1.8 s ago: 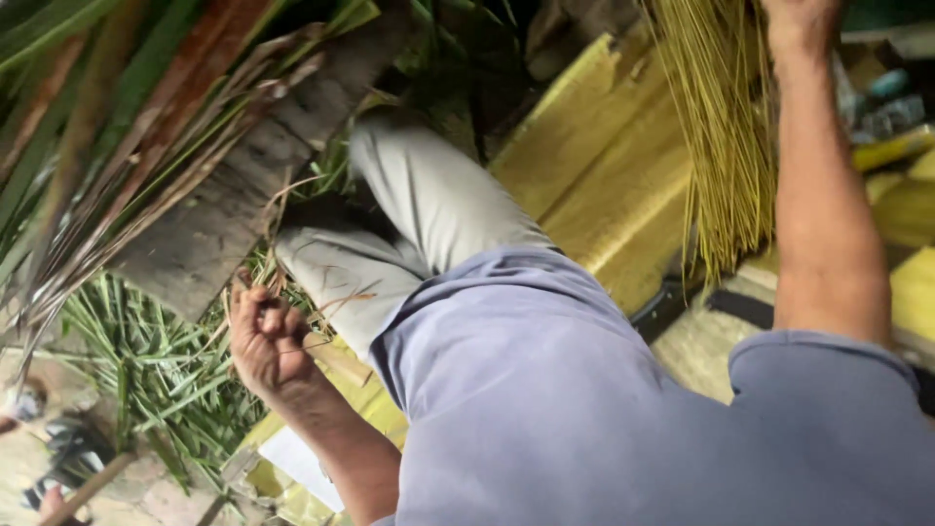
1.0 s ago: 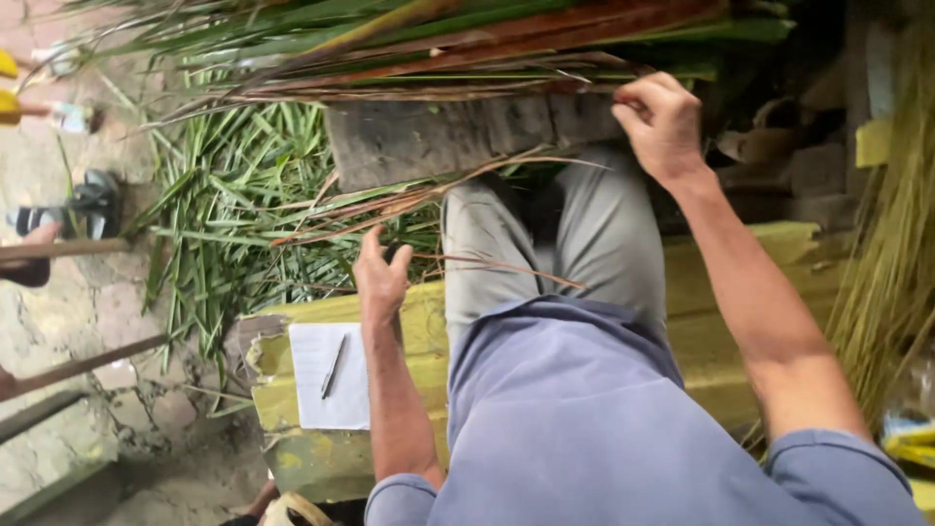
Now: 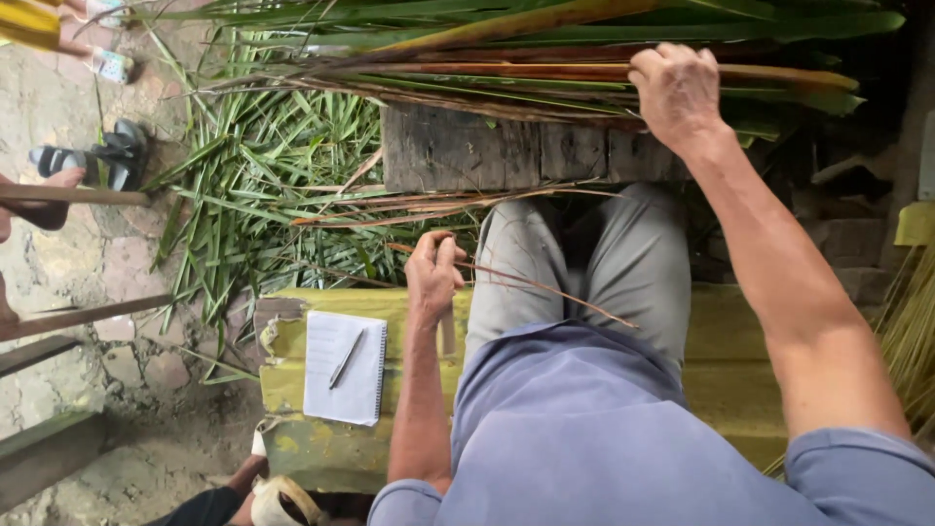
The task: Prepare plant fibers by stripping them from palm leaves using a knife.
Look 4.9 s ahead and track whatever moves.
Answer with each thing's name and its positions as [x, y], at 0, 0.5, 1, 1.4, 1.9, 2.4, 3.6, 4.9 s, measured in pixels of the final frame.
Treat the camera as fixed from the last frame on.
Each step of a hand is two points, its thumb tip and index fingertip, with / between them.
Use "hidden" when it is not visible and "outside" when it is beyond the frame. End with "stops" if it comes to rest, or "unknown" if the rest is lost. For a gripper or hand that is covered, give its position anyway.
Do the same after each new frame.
wooden-handled knife: [446, 310] [522, 299] [522, 310] [533, 317] [531, 316] [525, 308] [478, 286] [413, 266]
orange-brown palm leaf with thin midrib: [614, 70] [494, 203] [488, 182] [478, 179] [474, 179] [471, 192] [597, 271] [849, 229]
left hand: [450, 243]/[453, 236] [521, 231]/[521, 218] [527, 242]/[525, 226] [546, 255]/[549, 240] [541, 255]/[525, 227] [542, 256]/[535, 232] [462, 230]/[458, 226] [383, 226]/[383, 232]
right hand: [635, 71]/[638, 72] [574, 242]/[569, 239] [576, 255]/[569, 256] [566, 257]/[562, 255] [569, 256]/[559, 254] [575, 264]/[564, 261] [671, 301]/[662, 309] outside

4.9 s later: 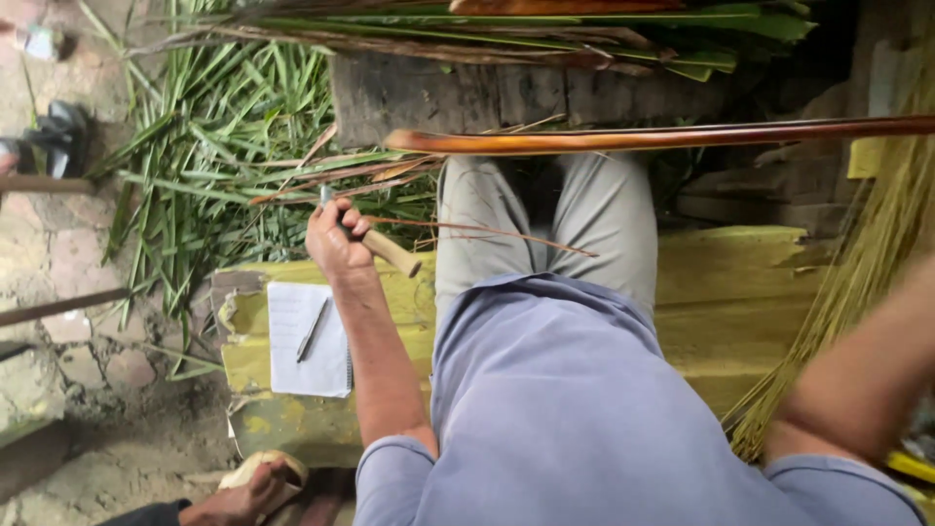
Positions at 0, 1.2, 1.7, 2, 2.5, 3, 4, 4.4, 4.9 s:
wooden-handled knife: [367, 237] [453, 257] [492, 264] [482, 252] [435, 243] [401, 230] [405, 241] [435, 254] [492, 275]
orange-brown palm leaf with thin midrib: [789, 131] [594, 202] [603, 234] [591, 236] [637, 242] [648, 253] [559, 191] [554, 190] [539, 200]
long brown leaf strip: hidden hidden hidden hidden hidden hidden [422, 195] [575, 92] [575, 92]
left hand: [329, 198]/[329, 204] [429, 200]/[420, 196] [489, 210]/[481, 194] [472, 201]/[465, 191] [427, 187]/[411, 180] [374, 175]/[360, 177] [347, 181]/[361, 178] [404, 190]/[394, 181] [497, 202]/[500, 180]
right hand: [925, 127]/[920, 128] [524, 193]/[520, 190] [525, 203]/[518, 193] [528, 214]/[520, 204] [560, 228]/[553, 220] [570, 239]/[563, 234] [540, 192]/[538, 185] [546, 188]/[538, 180] [534, 194]/[528, 193]

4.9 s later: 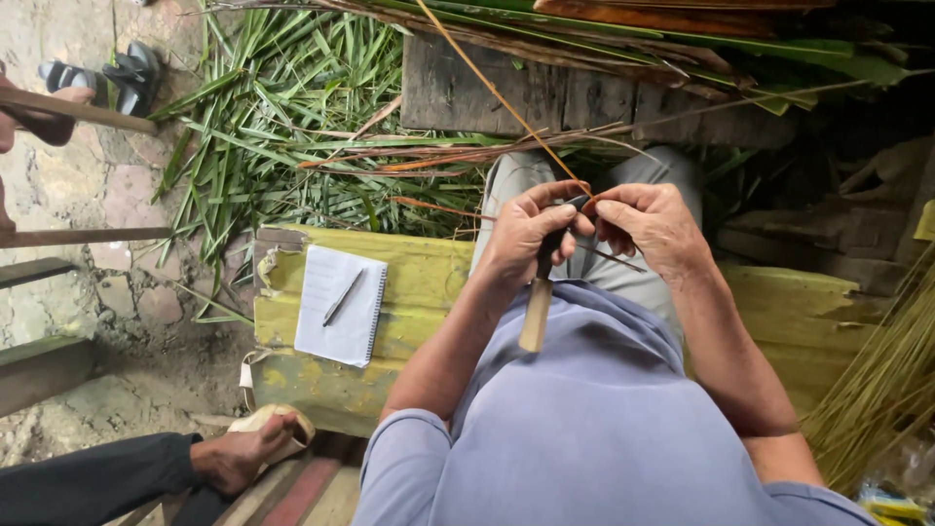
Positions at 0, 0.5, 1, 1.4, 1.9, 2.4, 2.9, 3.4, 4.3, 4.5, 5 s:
wooden-handled knife: [544, 278] [545, 272] [501, 242] [500, 238] [446, 207] [546, 272] [557, 273] [539, 261] [499, 245] [557, 281] [506, 240]
orange-brown palm leaf with thin midrib: [608, 215] [600, 214] [645, 257] [649, 262] [661, 272] [634, 224] [616, 217] [636, 243] [659, 242] [637, 236] [665, 265]
left hand: [567, 207]/[573, 188] [569, 201]/[570, 186] [504, 172]/[505, 156] [504, 175]/[496, 155] [421, 153]/[408, 148] [566, 205]/[569, 181] [576, 206]/[578, 190] [553, 191]/[555, 173] [502, 175]/[492, 152] [573, 209]/[576, 184] [507, 168]/[496, 149]
right hand: [605, 208]/[597, 206] [593, 210]/[589, 200] [636, 256]/[627, 250] [635, 257]/[629, 251] [657, 273]/[644, 266] [625, 208]/[619, 206] [600, 207]/[598, 201] [601, 220]/[597, 217] [644, 231]/[640, 228] [616, 218]/[614, 216] [642, 254]/[637, 247]

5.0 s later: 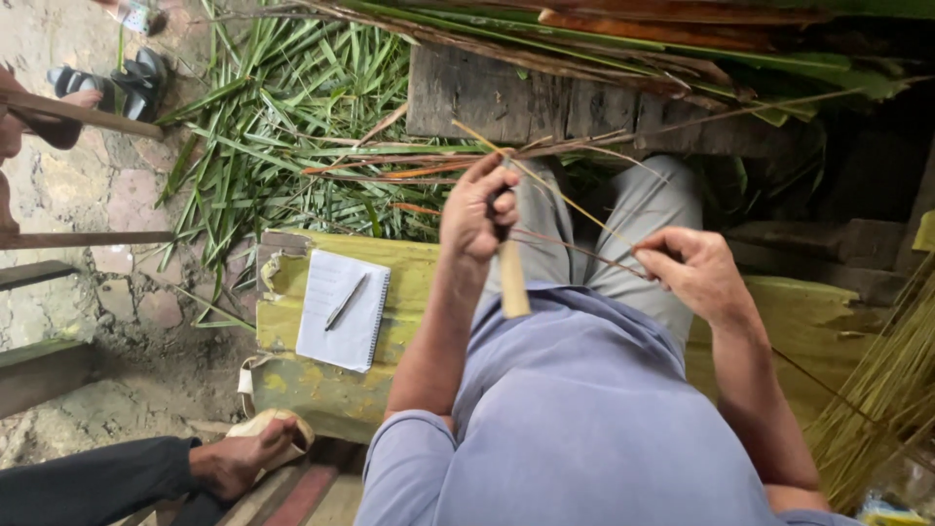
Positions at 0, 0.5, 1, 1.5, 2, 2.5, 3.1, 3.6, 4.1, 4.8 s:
wooden-handled knife: [507, 243] [524, 258] [551, 266] [441, 221] [508, 256] [555, 261] [532, 263] [553, 281] [530, 259] [507, 251]
orange-brown palm leaf with thin midrib: [665, 269] [682, 271] [682, 275] [817, 255] [769, 90] [636, 200] [576, 191] [549, 160] [553, 171] [578, 172]
left hand: [508, 172]/[497, 152] [527, 185]/[521, 170] [565, 201]/[567, 181] [409, 152]/[415, 137] [516, 185]/[518, 163] [558, 186]/[562, 170] [542, 187]/[548, 166] [576, 210]/[581, 186] [543, 184]/[543, 159] [509, 172]/[498, 170]
right hand: [642, 258]/[637, 250] [643, 240]/[641, 232] [630, 246]/[623, 234] [798, 246]/[811, 237] outside [639, 201]/[638, 194] [637, 238]/[631, 225] [624, 230]/[620, 219] [630, 247]/[624, 240] [662, 248]/[658, 236]

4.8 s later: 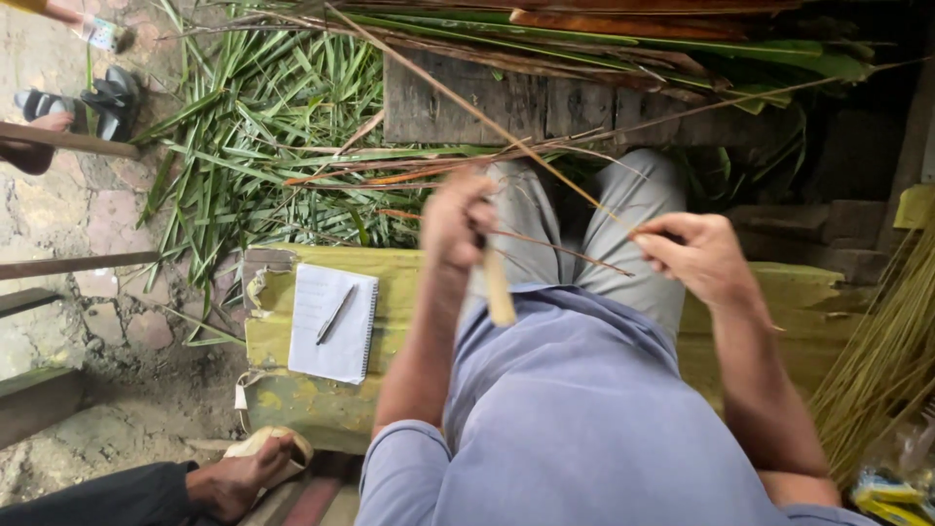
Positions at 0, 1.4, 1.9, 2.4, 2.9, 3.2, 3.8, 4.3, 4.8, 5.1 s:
wooden-handled knife: [489, 256] [465, 241] [467, 237] [533, 274] [483, 248] [533, 275] [480, 248] [439, 232] [527, 274] [505, 261]
orange-brown palm leaf with thin midrib: [555, 172] [552, 207] [570, 183] [527, 176] [604, 233] [577, 219] [586, 242] [606, 213] [583, 225] [593, 237]
left hand: [486, 177]/[475, 175] [456, 167]/[452, 152] [454, 168]/[452, 168] [541, 208]/[541, 185] [478, 183]/[468, 159] [537, 211]/[534, 192] [477, 181]/[469, 163] [417, 162]/[404, 156] [533, 204]/[534, 182] [508, 190]/[506, 170]
right hand: [643, 244]/[638, 232] [646, 265]/[640, 254] [653, 249]/[648, 239] [609, 245]/[607, 233] [687, 280]/[680, 269] [611, 247]/[609, 239] [636, 277]/[632, 273] [665, 260]/[656, 261] [619, 248]/[616, 244] [632, 267]/[630, 264]

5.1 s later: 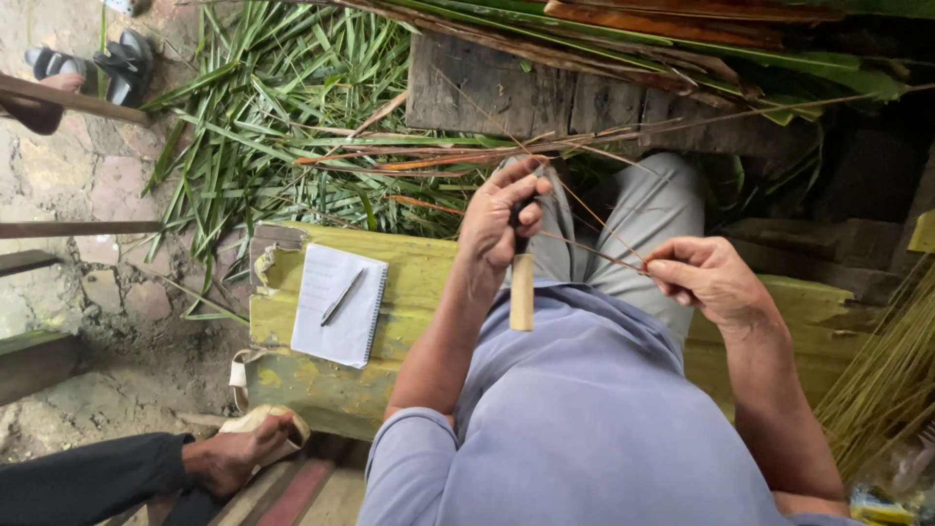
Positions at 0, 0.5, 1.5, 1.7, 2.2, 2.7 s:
wooden-handled knife: [522, 253] [423, 204] [508, 244] [474, 227] [536, 269] [530, 249]
orange-brown palm leaf with thin midrib: [614, 234] [661, 241] [642, 255] [657, 259] [639, 221] [631, 237]
left hand: [531, 181]/[530, 160] [382, 139]/[375, 122] [508, 163]/[515, 145] [462, 144]/[464, 126] [549, 191]/[548, 161] [528, 174]/[525, 158]
right hand: [650, 267]/[648, 263] [710, 281]/[700, 281] [687, 289]/[676, 282] [711, 299]/[699, 288] [665, 253]/[659, 244] [664, 268]/[660, 253]

